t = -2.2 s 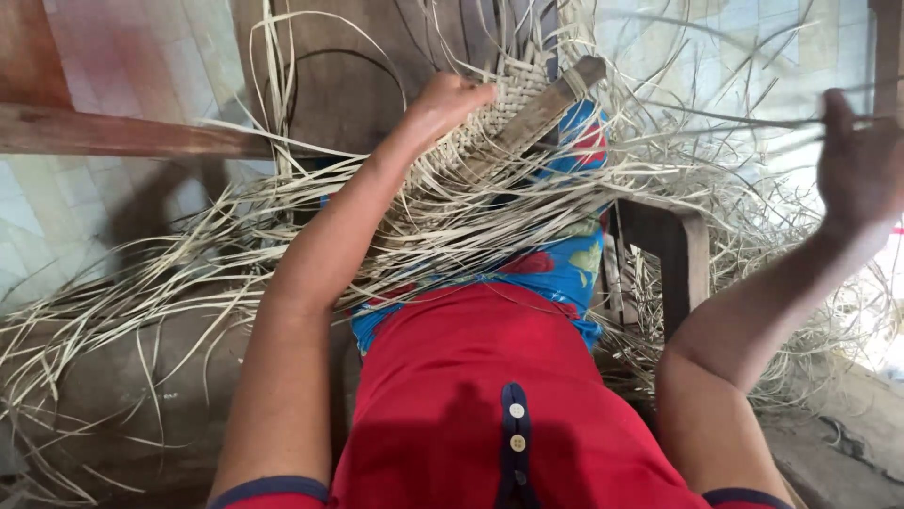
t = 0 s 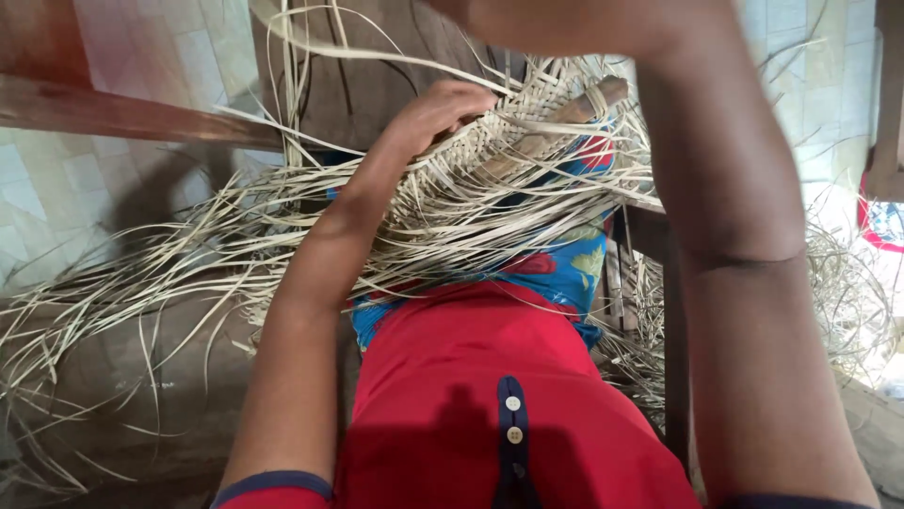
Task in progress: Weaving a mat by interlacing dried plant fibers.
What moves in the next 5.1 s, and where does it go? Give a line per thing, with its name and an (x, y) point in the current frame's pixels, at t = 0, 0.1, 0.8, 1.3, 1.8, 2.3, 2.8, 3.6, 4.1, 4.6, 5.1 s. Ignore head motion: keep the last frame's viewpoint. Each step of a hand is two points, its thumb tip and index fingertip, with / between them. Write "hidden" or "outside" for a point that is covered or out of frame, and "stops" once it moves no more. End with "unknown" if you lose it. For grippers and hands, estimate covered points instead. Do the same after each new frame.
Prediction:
partly woven mat of dried plant fibers: (473, 147) (471, 148) (475, 156) (475, 161) (475, 168) (471, 170) (477, 170) (483, 165) (489, 163) stops
left hand: (494, 102)/(492, 101) (472, 107)/(477, 98) (491, 97)/(476, 115) (491, 114)/(477, 132) (495, 123)/(484, 140) (499, 120)/(487, 134) (504, 121)/(503, 125) (506, 118)/(503, 132) (514, 117)/(502, 130) (525, 115)/(517, 129) (522, 119)/(501, 128)

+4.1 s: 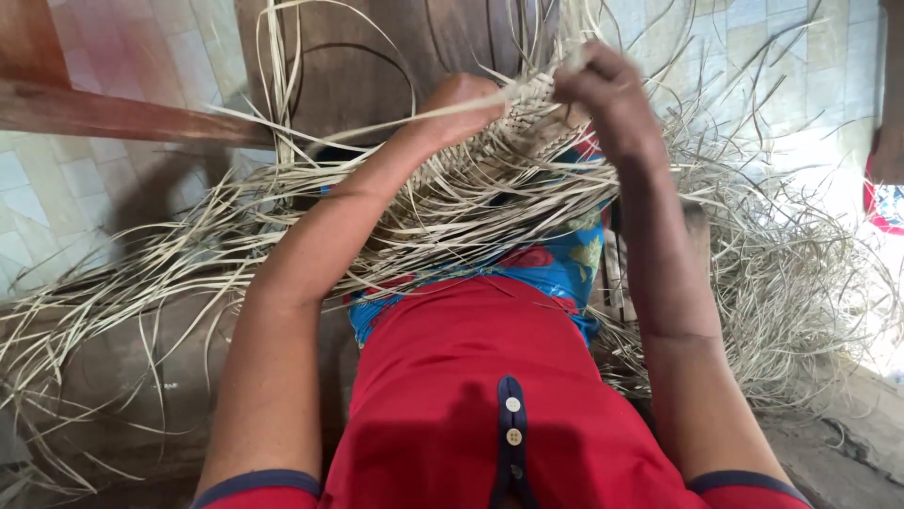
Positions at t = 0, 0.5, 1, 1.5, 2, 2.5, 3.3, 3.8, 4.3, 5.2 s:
partly woven mat of dried plant fibers: (480, 153) (483, 156) (483, 152) (485, 152) (482, 152) (494, 148) (490, 137) (488, 145) (494, 159) (475, 146)
left hand: (505, 106)/(494, 120) (516, 103)/(509, 119) (513, 107)/(492, 117) (514, 106)/(514, 103) (517, 103)/(525, 105) (515, 109)/(517, 112) (504, 91)/(484, 105) (506, 103)/(506, 107) (515, 111)/(514, 96) (494, 94)/(491, 101)
right hand: (544, 85)/(548, 85) (538, 105)/(542, 122) (546, 49)/(542, 61) (533, 78)/(539, 101) (526, 128)/(528, 126) (524, 88)/(535, 102) unknown

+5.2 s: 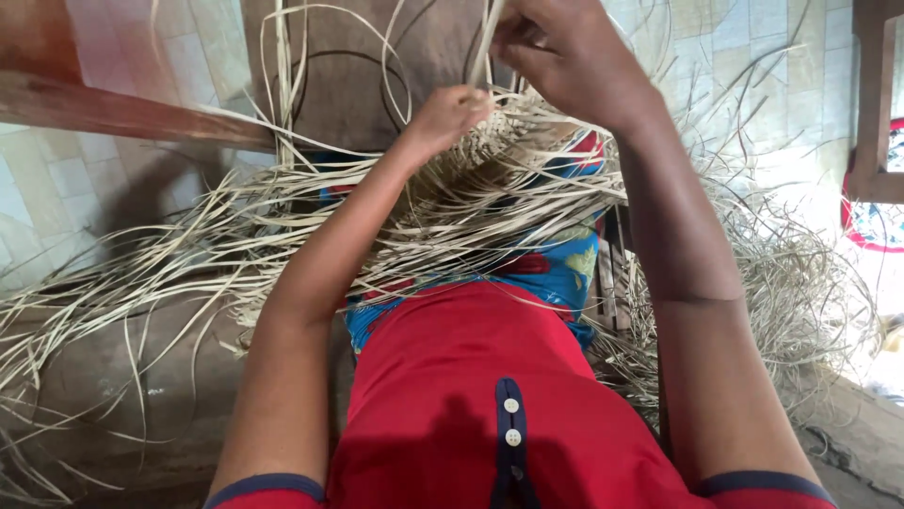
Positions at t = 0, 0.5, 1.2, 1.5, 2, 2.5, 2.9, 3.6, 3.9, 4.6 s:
partly woven mat of dried plant fibers: (477, 150) (481, 154) (472, 156) (472, 157) (472, 165) (478, 168) (471, 162) stops
left hand: (496, 100)/(491, 107) (472, 42)/(502, 31) (490, 94)/(481, 120) (491, 106)/(471, 123) (492, 117)/(471, 133) (497, 130)/(475, 138) (488, 118)/(491, 129) (493, 118)/(482, 131) (490, 116)/(479, 127) (497, 117)/(487, 134)
right hand: (499, 52)/(498, 43) (533, 82)/(531, 89) (529, 93)/(532, 101) (511, 98)/(512, 106) (535, 123)/(540, 115) (519, 163)/(535, 171) (519, 122)/(514, 108) (500, 99)/(499, 102) (516, 99)/(519, 111) (505, 131)/(524, 145)

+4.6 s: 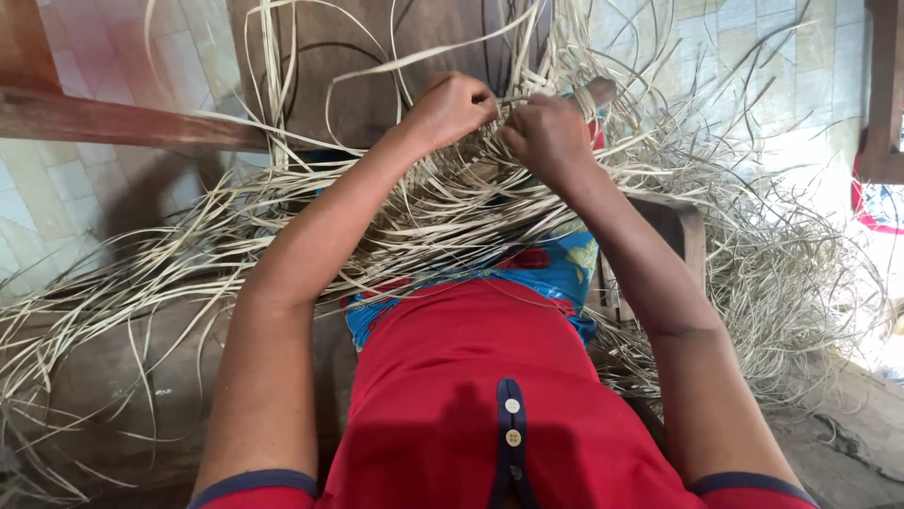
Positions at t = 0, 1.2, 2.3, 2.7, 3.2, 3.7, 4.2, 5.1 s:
partly woven mat of dried plant fibers: (470, 158) (475, 157) (481, 159) (482, 151) (486, 162) (480, 152) (476, 139) (480, 157)
left hand: (493, 112)/(483, 130) (505, 110)/(501, 128) (520, 115)/(512, 122) (516, 104)/(505, 117) (520, 111)/(526, 106) (503, 98)/(506, 101) (486, 102)/(488, 112) (536, 114)/(519, 118)
right hand: (502, 127)/(522, 141) (521, 77)/(521, 95) (535, 86)/(530, 100) (541, 66)/(549, 81) (536, 86)/(532, 111) (512, 123)/(522, 117) (711, 132)/(703, 144) (522, 117)/(519, 109)

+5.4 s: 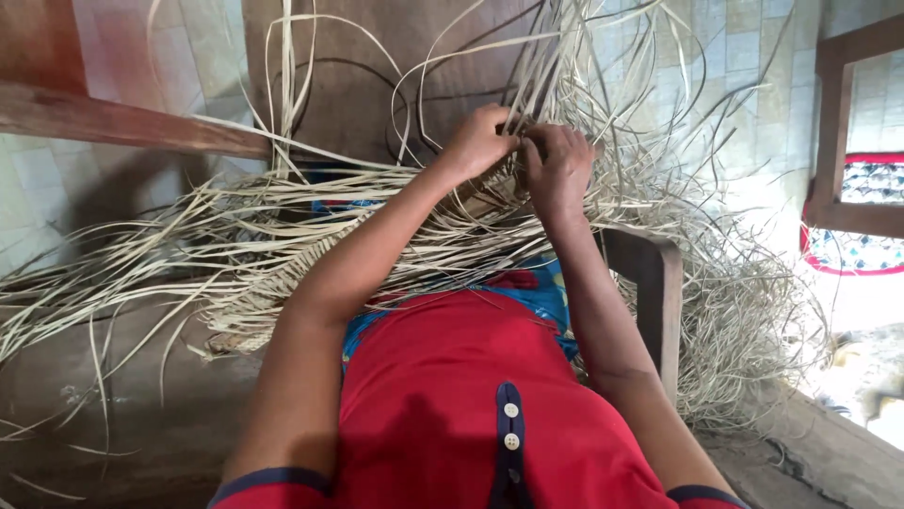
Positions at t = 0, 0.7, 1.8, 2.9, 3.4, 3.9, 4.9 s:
partly woven mat of dried plant fibers: (487, 187) (488, 193) (486, 198) (487, 193) (478, 184) (468, 181) (476, 186)
left hand: (525, 142)/(528, 124) (526, 143)/(525, 123) (525, 155)/(522, 153) (498, 149)/(486, 163) (487, 136)/(491, 147) (488, 136)/(493, 142) (503, 141)/(506, 138)
right hand: (522, 143)/(529, 135) (519, 144)/(526, 131) (509, 156)/(503, 148) (532, 156)/(541, 156) (519, 151)/(523, 148) (502, 151)/(505, 164) (506, 147)/(532, 168)

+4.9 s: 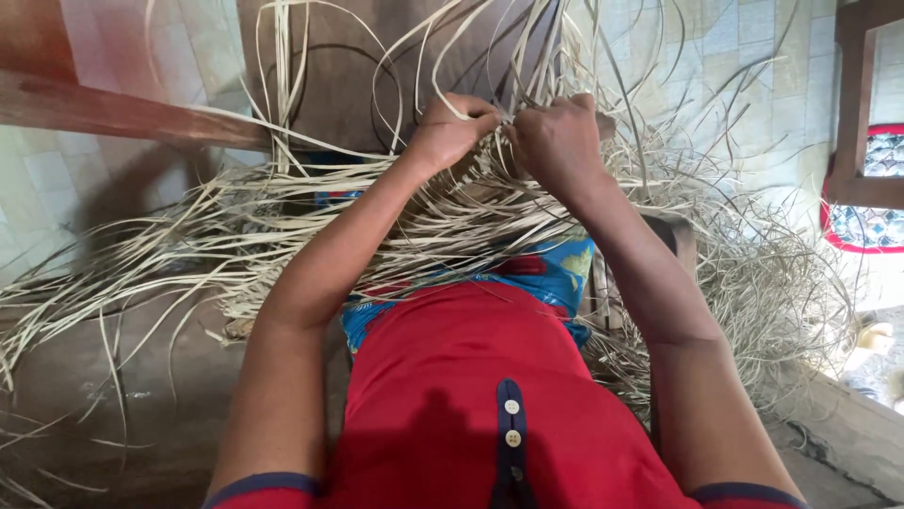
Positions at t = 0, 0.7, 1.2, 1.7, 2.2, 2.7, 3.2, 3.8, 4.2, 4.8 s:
right hand: (506, 128)/(533, 149) (511, 149)/(524, 152) (518, 95)/(523, 118) (523, 98)/(520, 117) (514, 145)/(527, 156) (513, 137)/(535, 162) (530, 95)/(521, 100) (528, 112)/(524, 137) (531, 102)/(531, 107) (512, 102)/(499, 106)

